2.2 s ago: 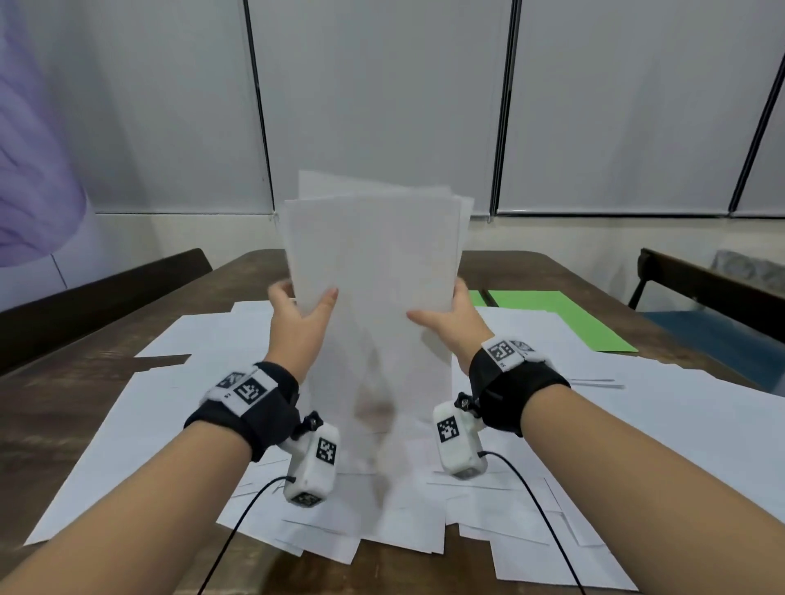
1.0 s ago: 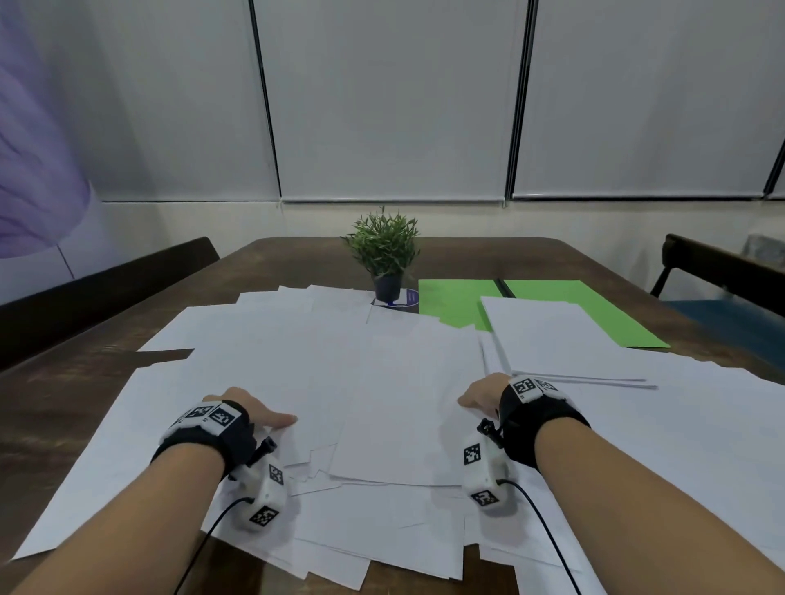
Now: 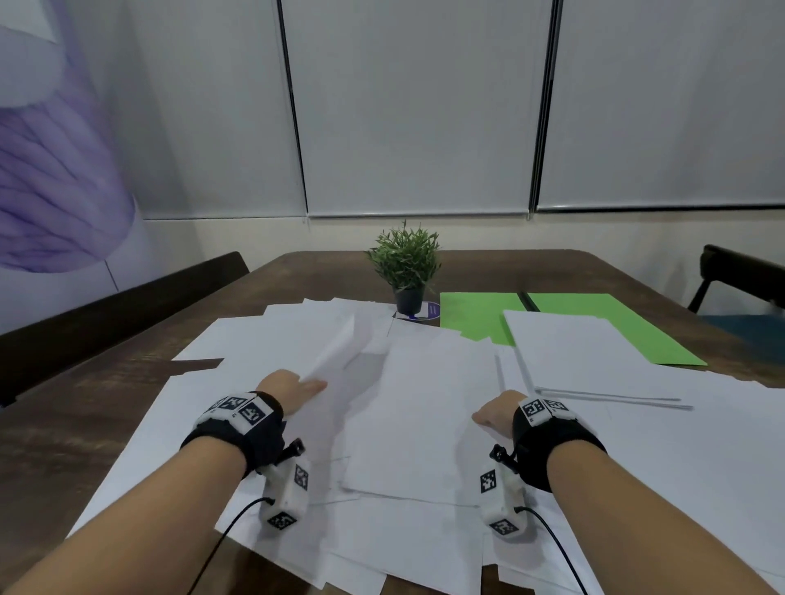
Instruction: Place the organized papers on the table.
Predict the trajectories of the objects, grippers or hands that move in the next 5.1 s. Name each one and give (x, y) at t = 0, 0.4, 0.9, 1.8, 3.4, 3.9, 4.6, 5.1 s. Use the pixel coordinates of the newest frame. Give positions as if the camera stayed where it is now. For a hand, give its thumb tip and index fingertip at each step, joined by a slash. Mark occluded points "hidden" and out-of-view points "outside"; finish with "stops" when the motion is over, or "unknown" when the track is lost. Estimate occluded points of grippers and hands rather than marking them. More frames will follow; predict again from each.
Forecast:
few loose white sheets: (321, 368) (438, 386) (393, 395) hidden hidden hidden hidden hidden
bunch of loose white sheets: hidden hidden hidden hidden (280, 401) (268, 406) (253, 399) (237, 318)
left hand: (325, 383)/(300, 403) (449, 395)/(412, 404) (354, 384)/(320, 400) (376, 388)/(355, 424) (189, 406)/(173, 413) (157, 388)/(158, 390) (165, 378)/(157, 375) (139, 265)/(129, 262)
right hand: (476, 408)/(490, 416) (483, 357)/(492, 388) (475, 369)/(491, 397) (470, 415)/(498, 415) (474, 420)/(481, 419) (477, 428)/(488, 417) stops

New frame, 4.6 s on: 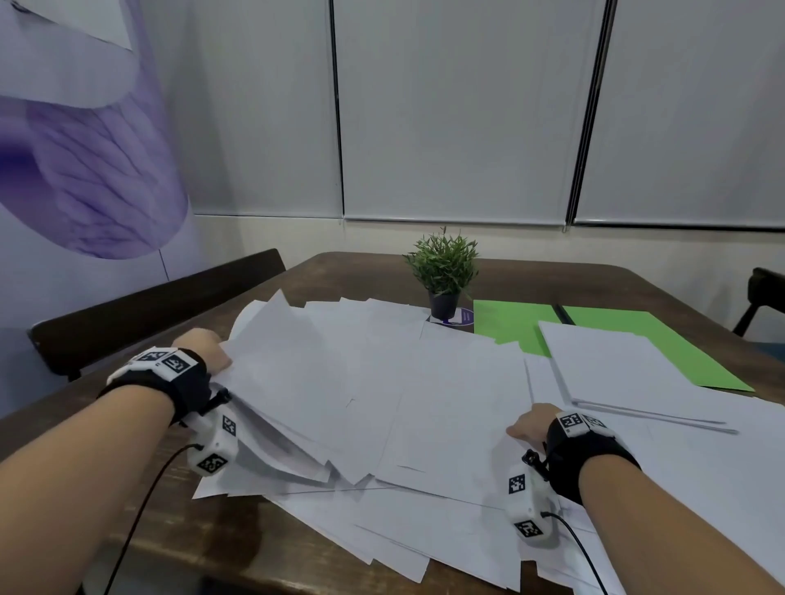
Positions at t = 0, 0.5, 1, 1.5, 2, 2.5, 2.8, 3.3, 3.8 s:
stack of white paper: (456, 411) (456, 411) (456, 411) (448, 410) (454, 404) (448, 358) (447, 325) (447, 314) (442, 315)
bunch of loose white sheets: (300, 386) (295, 310) (338, 199) hidden hidden hidden hidden hidden hidden
left hand: (227, 361)/(219, 358) (217, 256)/(207, 254) (255, 189)/(235, 199) (376, 401)/(351, 408) (399, 419)/(364, 425) (415, 374)/(397, 387) (405, 310)/(393, 302) (394, 267)/(369, 255) (399, 293)/(376, 280)
right hand: (512, 429)/(523, 422) (512, 431)/(522, 426) (523, 400)/(527, 405) (519, 380)/(527, 407) (514, 419)/(526, 414) (523, 432)/(510, 410) (524, 382)/(502, 355) (481, 321)/(494, 304) (476, 337)/(492, 312)

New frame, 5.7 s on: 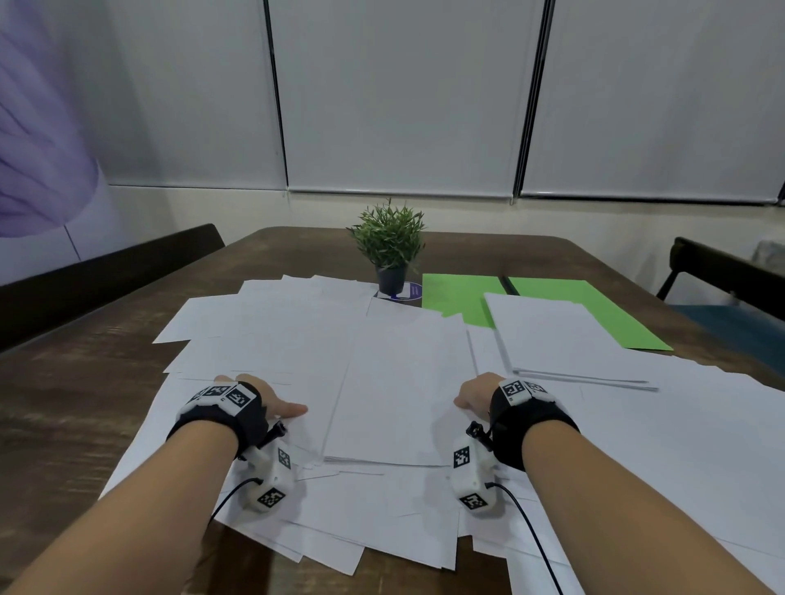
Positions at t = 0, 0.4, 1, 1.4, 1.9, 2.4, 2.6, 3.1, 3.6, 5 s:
bunch of loose white sheets: hidden hidden (291, 377) (280, 386) (240, 290) (320, 277) (373, 353) hidden hidden hidden

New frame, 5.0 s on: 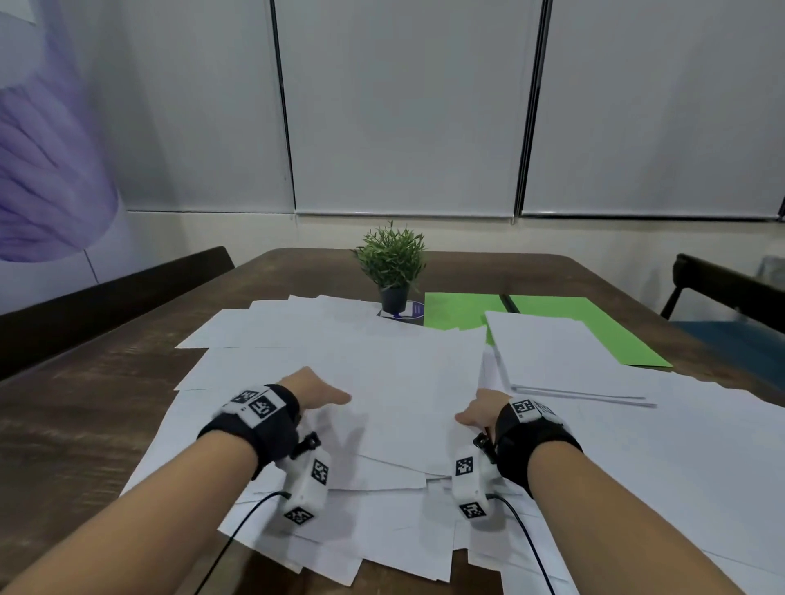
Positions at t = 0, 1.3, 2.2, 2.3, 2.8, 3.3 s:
stack of white paper: (405, 402) (379, 304) (383, 283) (378, 286) (366, 309) (361, 322)
left hand: (351, 395)/(321, 386) (322, 319)/(312, 288) (326, 254)/(327, 242) (334, 244)/(324, 230) (310, 275)/(299, 255) (306, 324)/(305, 321)
right hand: (462, 415)/(469, 406) (438, 361)/(433, 330) (422, 309)/(431, 287) (412, 298)/(431, 274) (407, 328)/(416, 310) (401, 355)/(410, 346)

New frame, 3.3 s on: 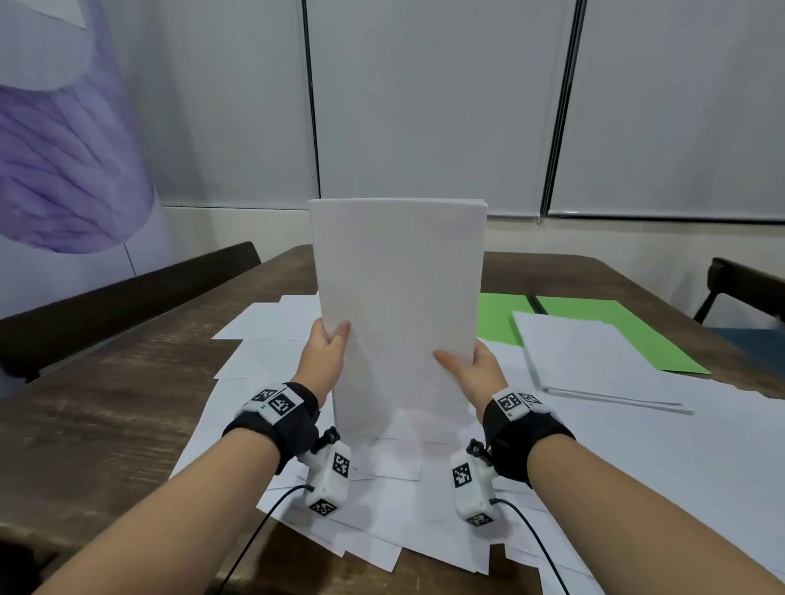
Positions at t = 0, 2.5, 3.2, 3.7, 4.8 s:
stack of white paper: (399, 319) (398, 392) stops
bunch of loose white sheets: hidden (252, 372) (240, 261) (361, 342) (302, 333)
left hand: (345, 319)/(342, 316) (186, 359)/(178, 362) (161, 216)/(160, 219) (294, 302)/(299, 301) (250, 287)/(244, 295)
right hand: (436, 352)/(444, 344) (438, 391)/(458, 390) (444, 386)/(461, 383) (475, 350)/(473, 383) (459, 386)/(467, 388)

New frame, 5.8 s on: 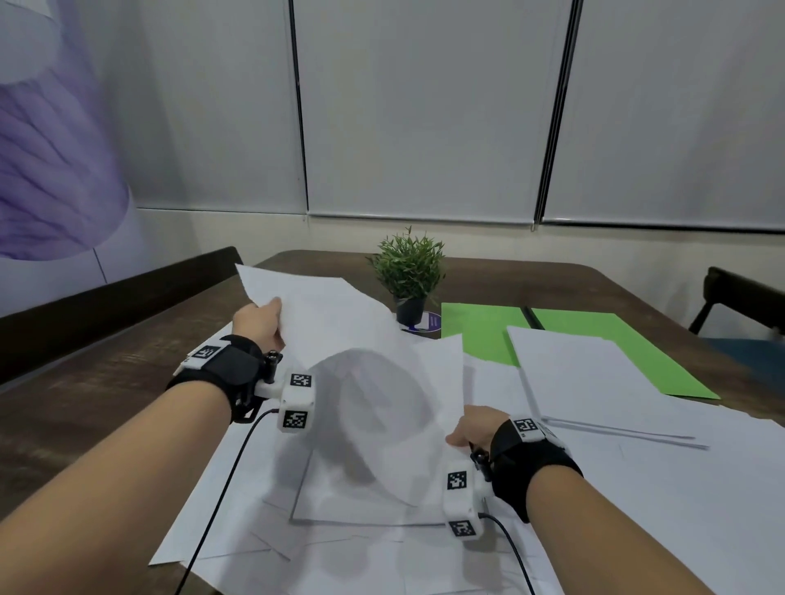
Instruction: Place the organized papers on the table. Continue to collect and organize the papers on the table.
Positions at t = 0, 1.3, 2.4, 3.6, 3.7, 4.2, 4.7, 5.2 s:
stack of white paper: (374, 466) (385, 323) (374, 341) (179, 423) (182, 423) (151, 430) stops
white paper sheet: hidden hidden hidden hidden hidden (375, 410) (375, 410) (449, 404)
left hand: (280, 301)/(282, 306) (319, 297)/(299, 282) (308, 311)/(306, 316) (90, 448)/(87, 445) (89, 446)/(79, 437) (302, 405)/(285, 411) (337, 433)/(300, 431) (351, 449)/(310, 443)
right hand: (449, 413)/(459, 421) (446, 379)/(434, 337) (421, 354)/(437, 334) (215, 447)/(218, 454) (221, 441)/(228, 452) (405, 426)/(442, 420) (423, 446)/(452, 452) (503, 426)/(510, 420)

